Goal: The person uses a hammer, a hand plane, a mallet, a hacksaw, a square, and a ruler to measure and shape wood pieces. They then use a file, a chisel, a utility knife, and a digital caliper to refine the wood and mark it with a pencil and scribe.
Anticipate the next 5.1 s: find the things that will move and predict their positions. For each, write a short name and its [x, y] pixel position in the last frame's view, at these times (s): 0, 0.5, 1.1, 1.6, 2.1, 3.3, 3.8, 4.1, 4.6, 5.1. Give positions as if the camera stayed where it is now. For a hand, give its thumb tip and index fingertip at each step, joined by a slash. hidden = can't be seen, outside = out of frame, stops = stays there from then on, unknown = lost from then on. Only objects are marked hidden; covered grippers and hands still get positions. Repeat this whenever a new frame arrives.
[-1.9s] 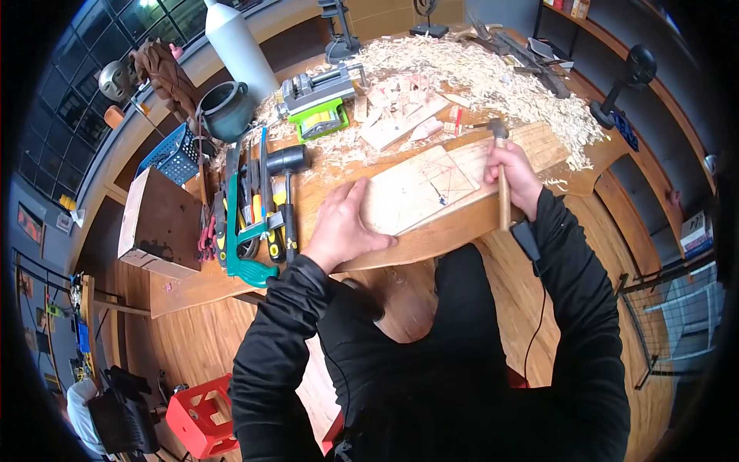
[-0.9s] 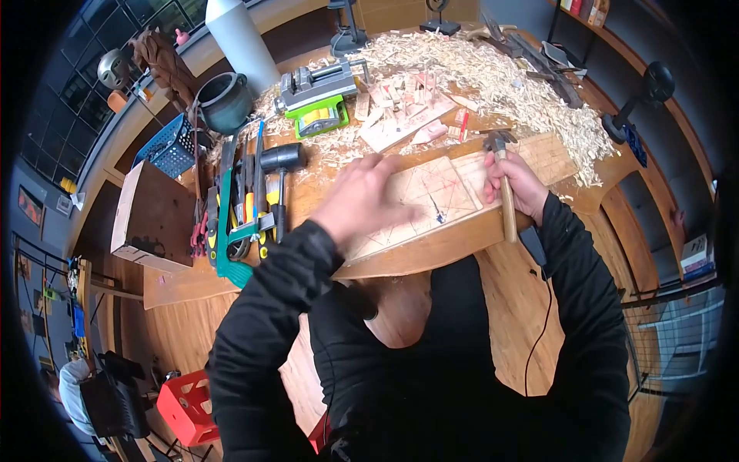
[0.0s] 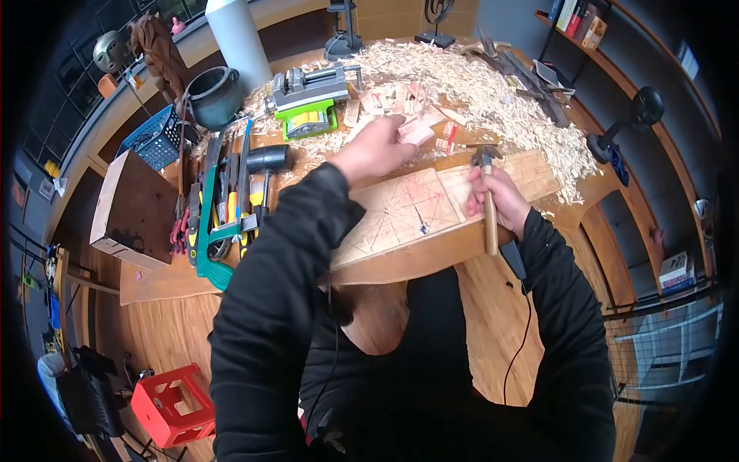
claw hammer with wooden handle: [488, 196] [489, 199] [457, 215] [430, 221] [423, 217] [427, 224] [435, 217] [451, 220] [466, 208] [463, 209]
small wood block with a hole: [417, 135] [392, 179] [390, 190] [387, 193] [383, 197] [383, 196] [383, 183] [371, 161] [368, 147] [381, 148]
left hand: [415, 149]/[407, 136] [397, 196]/[395, 180] [394, 211]/[389, 187] [393, 210]/[390, 189] [390, 212]/[387, 195] [395, 211]/[390, 202] [392, 200]/[383, 202] [375, 177]/[375, 172] [365, 156]/[360, 151] [372, 149]/[366, 143]
right hand: [478, 185]/[474, 178] [479, 184]/[474, 177] [440, 186]/[423, 193] [403, 182]/[402, 205] [389, 182]/[391, 206] [393, 190]/[395, 214] [413, 186]/[407, 193] [432, 188]/[431, 195] [457, 178]/[453, 186] [453, 181]/[450, 188]

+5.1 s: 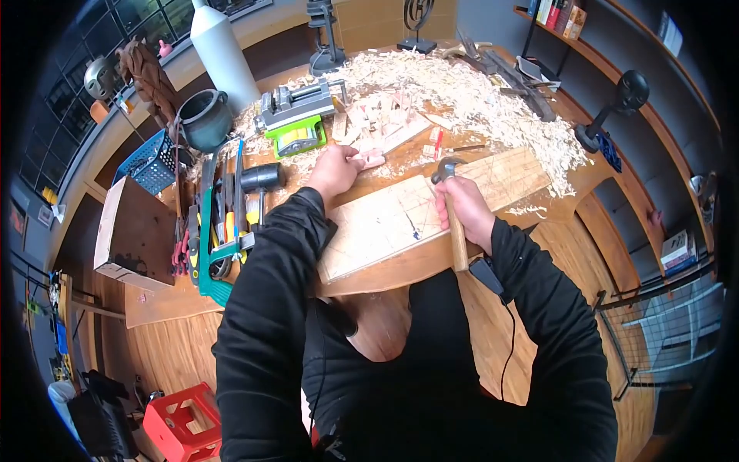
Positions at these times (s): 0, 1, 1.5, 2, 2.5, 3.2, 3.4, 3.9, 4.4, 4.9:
claw hammer with wooden handle: [453, 213] [549, 139] [557, 142] [557, 160] [537, 128] [551, 134] [575, 155] [570, 178] [523, 128] [511, 115]
left hand: [360, 161]/[355, 155] [351, 170]/[345, 171] stops
right hand: [441, 185]/[439, 193] [542, 148]/[548, 146] [553, 153]/[559, 149] [552, 166]/[554, 164] [534, 136]/[539, 132] [549, 145]/[549, 140] [579, 171]/[580, 157] [578, 196]/[573, 178] [528, 140]/[520, 124] [520, 124]/[514, 111]

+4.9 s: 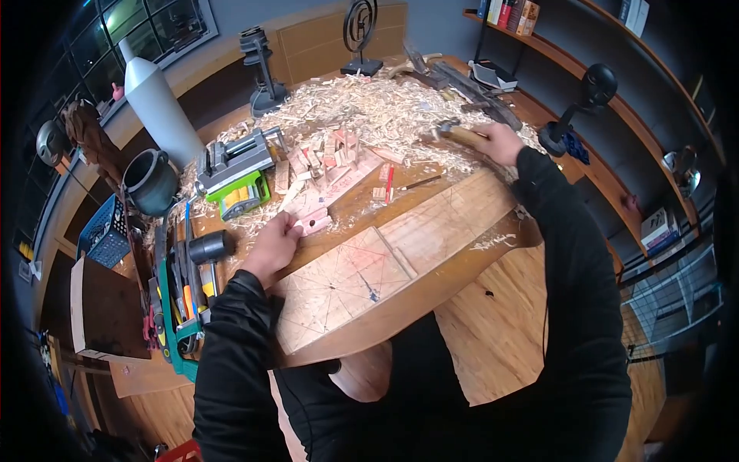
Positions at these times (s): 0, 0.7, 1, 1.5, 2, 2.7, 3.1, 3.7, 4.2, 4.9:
claw hammer with wooden handle: [468, 137] [504, 146] [458, 132] [496, 166] [444, 147] [519, 174] [515, 180] stops
small wood block with a hole: [313, 222] [313, 222] [313, 222] [313, 221] [312, 221] [314, 221] [315, 223] [316, 218] [315, 215] [307, 249]
dark wooden hand plane with cross handle: [426, 76] [426, 76] [426, 76] [426, 76] [426, 76] [426, 76] [426, 76] [426, 76] [426, 72] [418, 105]
left hand: [299, 230]/[296, 232] [299, 230]/[295, 234] [299, 230]/[295, 233] [300, 230]/[296, 232] [298, 228]/[294, 231] [300, 230]/[297, 233] [302, 227]/[298, 232] [299, 224]/[294, 225] [301, 220]/[296, 219] [290, 258]/[287, 262]
right hand: [478, 146]/[470, 132] [514, 159]/[514, 153] [467, 142]/[466, 134] [508, 177]/[505, 168] [452, 159]/[454, 151] [519, 183]/[524, 176] [509, 141]/[512, 138] [429, 85]/[440, 72] [423, 78]/[441, 74] [428, 115]/[414, 117]

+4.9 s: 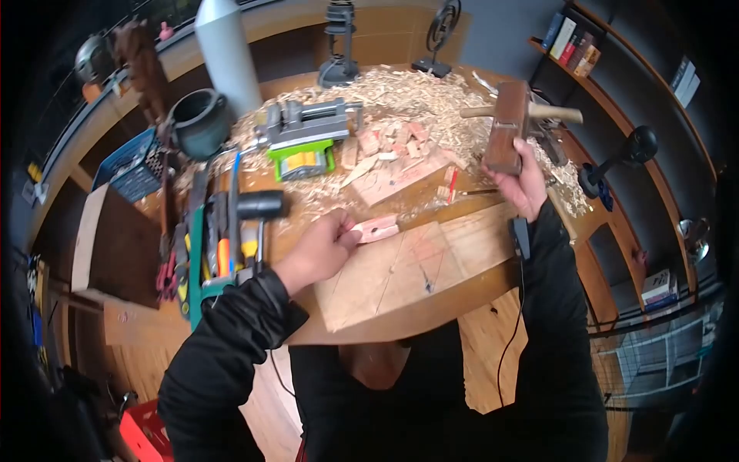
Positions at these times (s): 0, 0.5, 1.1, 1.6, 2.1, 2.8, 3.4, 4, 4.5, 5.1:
small wood block with a hole: [375, 229] [390, 267] [356, 268] [357, 260] [362, 272] [365, 270] [371, 279] stops
dark wooden hand plane with cross handle: [508, 125] [437, 219] [361, 244] [364, 256] [370, 261] [377, 272] [381, 253] [386, 261] [384, 262] [377, 240]
left hand: [357, 234]/[352, 238] [369, 258]/[367, 267] [335, 228]/[342, 239] [328, 216]/[339, 235] [337, 226]/[346, 248] [341, 229]/[347, 251] [347, 234]/[354, 253] [348, 229]/[354, 253] stops
right hand: [516, 136]/[500, 133] [419, 268]/[426, 224] [365, 271]/[358, 258] [372, 274]/[362, 257] [368, 286]/[378, 240] [377, 300]/[387, 254] [379, 283]/[393, 239] [383, 295]/[408, 245] [381, 298]/[407, 244] [376, 274]/[398, 225]

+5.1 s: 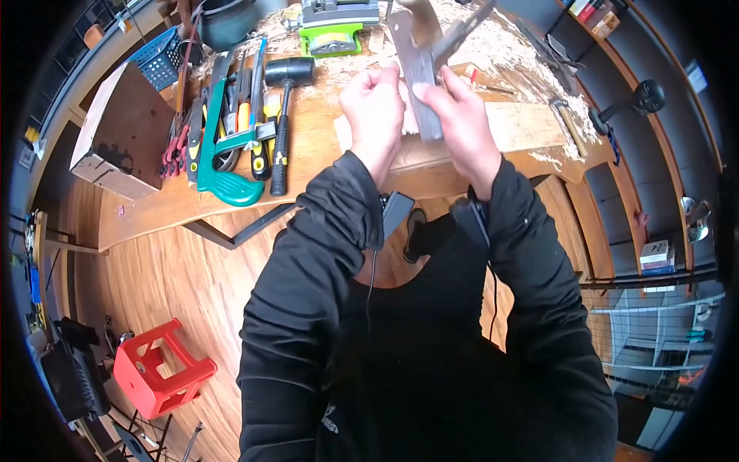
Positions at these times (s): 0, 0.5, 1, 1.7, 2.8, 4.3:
small wood block with a hole: [409, 113] [404, 116] [405, 121] hidden [383, 104] [401, 134]
dark wooden hand plane with cross handle: [417, 69] [410, 67] [410, 70] [413, 146] [399, 81] [433, 104]
left hand: [393, 63]/[396, 81] [385, 62]/[389, 80] [391, 70]/[394, 85] [361, 57]/[362, 72] [365, 58]/[370, 74] [390, 91]/[390, 110]
right hand: [418, 89]/[433, 70] [408, 87]/[422, 66] [410, 91]/[424, 69] [415, 166]/[433, 117] [399, 111]/[417, 84] [431, 129]/[447, 103]

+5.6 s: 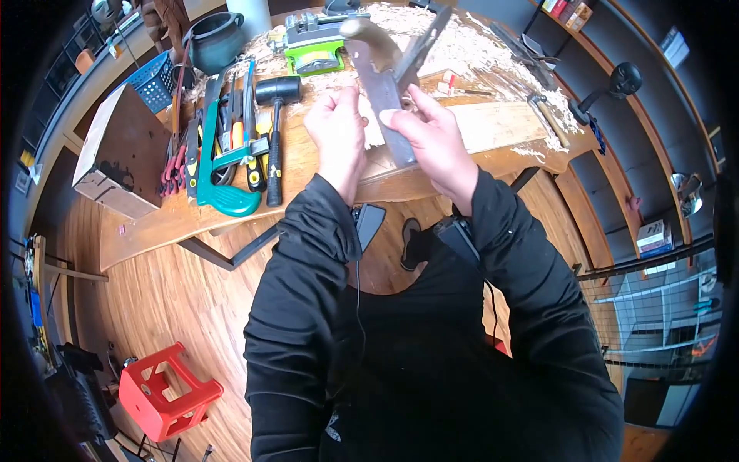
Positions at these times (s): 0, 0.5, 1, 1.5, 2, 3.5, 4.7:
small wood block with a hole: [369, 122] [360, 125] [353, 125] hidden hidden [367, 127] [330, 109]
dark wooden hand plane with cross handle: [382, 95] [392, 115] [394, 139] [378, 140] [371, 99] [407, 128] [380, 153]
left hand: [352, 85]/[358, 99] [341, 88]/[344, 105] [327, 86]/[332, 99] [329, 82]/[336, 99] [346, 85]/[353, 92] [345, 89]/[352, 104] [308, 74]/[316, 85]
right hand: [392, 110]/[397, 91] [399, 134]/[410, 104] [396, 162]/[410, 120] [386, 167]/[395, 122] [376, 116]/[400, 86] [414, 142]/[427, 108] [391, 188]/[405, 137]

